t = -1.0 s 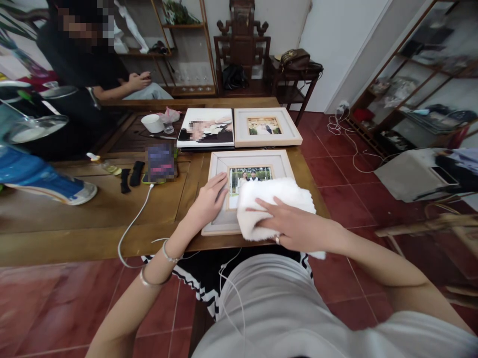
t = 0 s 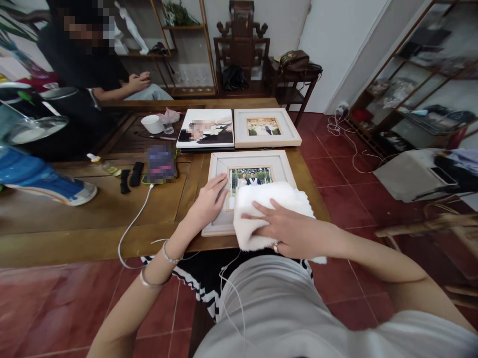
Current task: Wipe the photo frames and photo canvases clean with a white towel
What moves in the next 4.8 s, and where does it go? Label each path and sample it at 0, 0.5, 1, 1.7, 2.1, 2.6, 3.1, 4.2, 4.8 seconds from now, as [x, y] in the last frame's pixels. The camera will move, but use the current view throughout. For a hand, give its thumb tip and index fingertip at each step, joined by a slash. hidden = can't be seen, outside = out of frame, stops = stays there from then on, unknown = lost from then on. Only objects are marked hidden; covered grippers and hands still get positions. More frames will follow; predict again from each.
white towel: [272, 215] [267, 152] [269, 216] [266, 157] [278, 212] [278, 143] [289, 210] [279, 212] [264, 183]
right hand: [275, 241]/[249, 239] [258, 169]/[244, 159] [273, 236]/[252, 245] [263, 171]/[249, 166] [292, 238]/[273, 241] [281, 160]/[262, 156] [296, 234]/[270, 234] [285, 239]/[254, 239] [263, 206]/[241, 203]

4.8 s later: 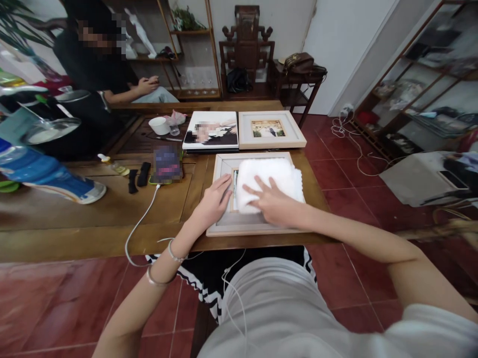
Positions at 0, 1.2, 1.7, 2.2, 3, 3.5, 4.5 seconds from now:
white towel: [269, 185] [271, 203] [282, 146] [262, 159] [301, 211] [284, 158] [279, 166]
right hand: [267, 208]/[245, 205] [272, 231]/[253, 228] [290, 169]/[269, 157] [268, 172]/[247, 175] [321, 231]/[284, 227] [283, 177]/[262, 171] [275, 187]/[258, 179]

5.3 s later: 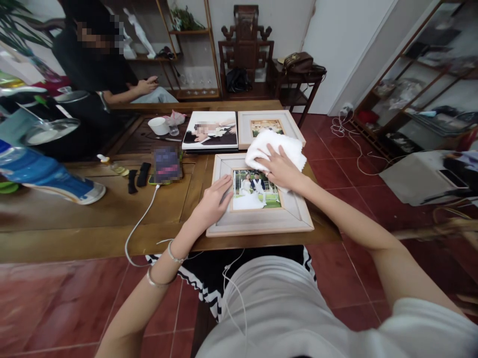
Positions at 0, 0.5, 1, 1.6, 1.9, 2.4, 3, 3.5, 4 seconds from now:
white towel: [275, 153] [287, 236] [275, 153] [267, 201] [258, 163] [277, 203] [248, 156] [281, 159] [297, 218]
left hand: [234, 193]/[237, 180] [234, 192]/[237, 181] [233, 193]/[236, 180] [232, 191]/[237, 180] [229, 188]/[231, 169] [233, 190]/[235, 178] [234, 193]/[239, 185] stops
right hand: [267, 171]/[254, 160] [294, 262]/[264, 261] [269, 169]/[253, 160] [269, 220]/[245, 215] [250, 185]/[234, 176] [281, 226]/[261, 231] [253, 175]/[230, 166] [288, 173]/[266, 175] [331, 236]/[293, 245]

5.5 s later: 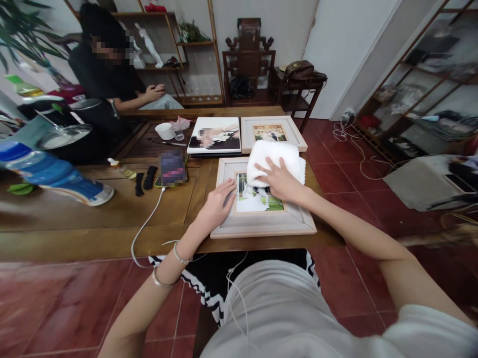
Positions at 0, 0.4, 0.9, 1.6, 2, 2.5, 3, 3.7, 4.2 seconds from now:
white towel: [276, 164] [276, 219] [263, 155] [300, 190] [299, 194] [306, 213] [308, 222] stops
wooden frame with green garden wedding photo: [260, 192] [260, 192] [260, 192] [260, 192] [259, 196] [202, 164] [259, 149] [272, 116] [271, 125]
left hand: [237, 194]/[240, 186] [236, 194]/[240, 186] [232, 191]/[235, 174] [228, 190]/[221, 170] [226, 200]/[227, 202] [149, 190]/[154, 188] [213, 149]/[222, 148] [250, 136]/[245, 130] [247, 138]/[247, 137]
right hand: [274, 184]/[253, 179] [298, 235]/[265, 252] [262, 176]/[240, 170] [323, 218]/[292, 216] [320, 226]/[297, 226] [326, 248]/[311, 250] [299, 173]/[299, 164] [299, 125]/[299, 120] [294, 130]/[296, 131]

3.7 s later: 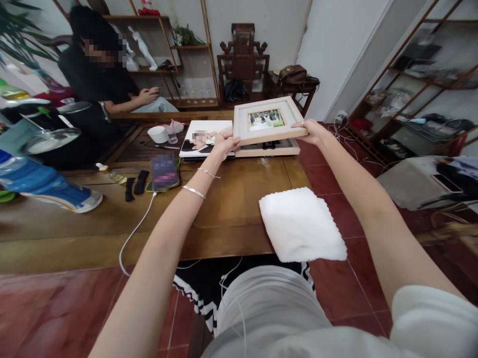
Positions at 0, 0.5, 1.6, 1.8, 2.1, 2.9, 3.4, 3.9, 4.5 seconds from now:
wooden frame with green garden wedding photo: [266, 119] [264, 128] [264, 130] [264, 131] [264, 130] [264, 126] [266, 130] [266, 129] [263, 135]
wooden frame with golden wedding photo: [266, 141] [266, 141] [266, 141] [266, 141] [266, 141] [271, 141] [294, 151] [334, 161] [367, 127]
left hand: [244, 139]/[239, 133] [241, 141]/[241, 140] [251, 152]/[251, 147] [258, 152]/[258, 145] [262, 150]/[261, 144] [261, 145]/[262, 139] [262, 146]/[263, 141] [265, 146]/[265, 140] [264, 149]/[263, 145]
right hand: [292, 128]/[292, 123] [288, 133]/[289, 134] [290, 135]/[293, 138] [295, 131]/[292, 139] [296, 137]/[295, 141] [291, 145]/[293, 141] [324, 162]/[330, 159] [370, 185]/[373, 180] [418, 180]/[425, 175]

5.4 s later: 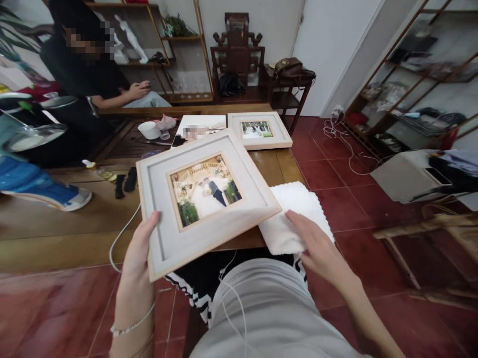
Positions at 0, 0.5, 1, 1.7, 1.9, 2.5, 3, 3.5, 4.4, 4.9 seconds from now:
white towel: [297, 217] [303, 188] [285, 183] [268, 162] [269, 161] [271, 189] [271, 180] [270, 175] [274, 168] [274, 192]
wooden frame with golden wedding photo: [205, 192] [237, 196] [239, 194] [242, 190] stops
left hand: [163, 211]/[171, 202] [203, 203]/[205, 198] unknown
right hand: [296, 246]/[291, 216] [315, 211]/[311, 209] [291, 206]/[276, 195] [267, 182]/[255, 171] [268, 181]/[257, 170] [273, 208]/[258, 197] [268, 202]/[253, 196] [259, 187]/[253, 176] [286, 184]/[261, 183] [280, 213]/[259, 210]

